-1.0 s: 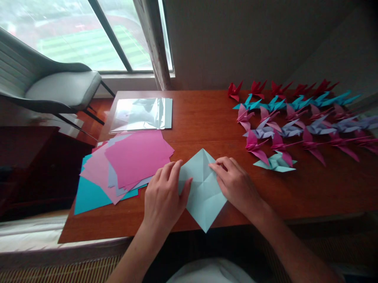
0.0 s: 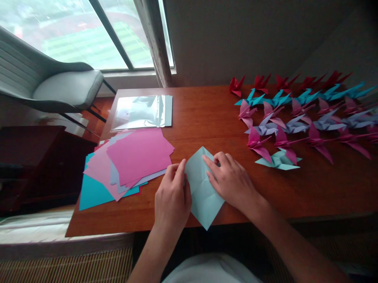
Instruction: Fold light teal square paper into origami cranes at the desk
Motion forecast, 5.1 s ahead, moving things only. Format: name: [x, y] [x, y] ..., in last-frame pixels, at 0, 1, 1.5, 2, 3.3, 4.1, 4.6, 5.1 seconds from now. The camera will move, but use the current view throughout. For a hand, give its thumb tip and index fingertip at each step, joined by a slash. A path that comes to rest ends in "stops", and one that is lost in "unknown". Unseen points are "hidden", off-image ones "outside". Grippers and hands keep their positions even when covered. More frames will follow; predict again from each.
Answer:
left hand: [184, 177]/[186, 160] [195, 190]/[199, 166] [194, 184]/[193, 164] [186, 173]/[181, 161] [212, 215]/[204, 175] unknown
right hand: [209, 172]/[203, 157] [205, 170]/[203, 153] [207, 168]/[202, 153] [207, 168]/[203, 153] [206, 168]/[202, 149] stops

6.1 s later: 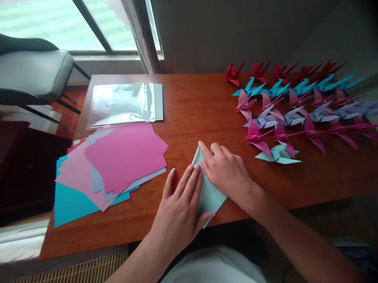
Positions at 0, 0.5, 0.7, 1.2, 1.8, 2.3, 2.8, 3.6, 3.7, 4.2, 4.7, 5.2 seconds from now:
right hand: [203, 160]/[200, 142] [203, 162]/[199, 144] [204, 162]/[199, 145] [203, 162]/[199, 145] [197, 157]/[200, 144] [191, 162]/[199, 141] [199, 145]/[205, 137] [191, 162]/[196, 139] [191, 161]/[196, 139] [200, 145]/[203, 134] [195, 152]/[202, 140] [190, 161]/[189, 144]

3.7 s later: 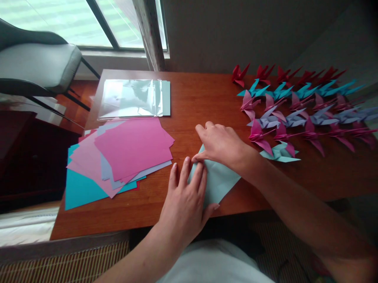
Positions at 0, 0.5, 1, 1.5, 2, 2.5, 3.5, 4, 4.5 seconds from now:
light teal origami paper: [211, 178] [212, 176] [212, 177] [212, 177] [211, 177] [209, 191] [207, 184] [204, 184] [204, 185]
left hand: [221, 203]/[206, 168] [219, 202]/[207, 169] [203, 189]/[207, 168] [206, 191]/[206, 167] [201, 188]/[207, 169] [189, 169]/[198, 161] [198, 171]/[195, 154] [194, 168]/[193, 154] [192, 165]/[187, 148]
right hand: [195, 156]/[200, 135] [204, 141]/[207, 130] [200, 148]/[206, 136] [195, 155]/[194, 139] [209, 131]/[207, 133] [211, 167]/[208, 151] [217, 166]/[223, 167] [218, 176]/[208, 165] [219, 174]/[209, 165]

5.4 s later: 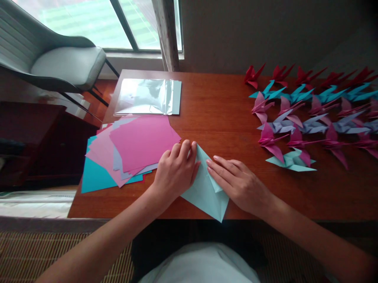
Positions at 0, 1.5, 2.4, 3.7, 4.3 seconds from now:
left hand: [198, 161]/[195, 143] [201, 183]/[211, 168] [202, 183]/[208, 164] stops
right hand: [219, 180]/[207, 169] [218, 181]/[207, 172] [218, 184]/[207, 170] [201, 149]/[207, 149] [197, 142]/[203, 143]

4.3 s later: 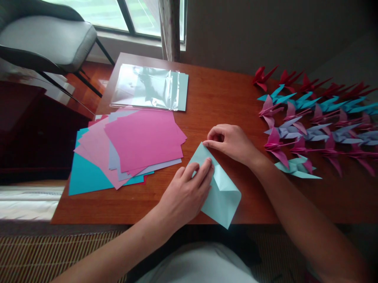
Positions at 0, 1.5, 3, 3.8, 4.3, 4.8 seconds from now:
light teal origami paper: [215, 187] [215, 187] [214, 184] [209, 179] [210, 183] [213, 184]
left hand: [208, 185]/[214, 168] [208, 185]/[213, 168] [207, 183]/[211, 164] [197, 175]/[201, 159] [197, 163]/[193, 143] [199, 173]/[204, 155]
right hand: [203, 143]/[210, 143] [206, 148]/[211, 147] [195, 135]/[203, 134] [227, 164]/[214, 157] [223, 172]/[214, 163] [223, 173]/[213, 162]

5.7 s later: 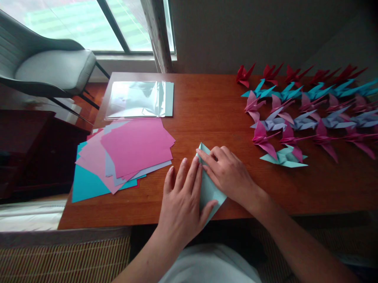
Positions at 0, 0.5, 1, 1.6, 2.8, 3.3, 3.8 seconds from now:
right hand: [204, 166]/[197, 150] [207, 167]/[200, 148] [213, 169]/[208, 147] [212, 170]/[205, 152] [203, 160]/[200, 144] [202, 157]/[201, 141] [202, 160]/[200, 144]

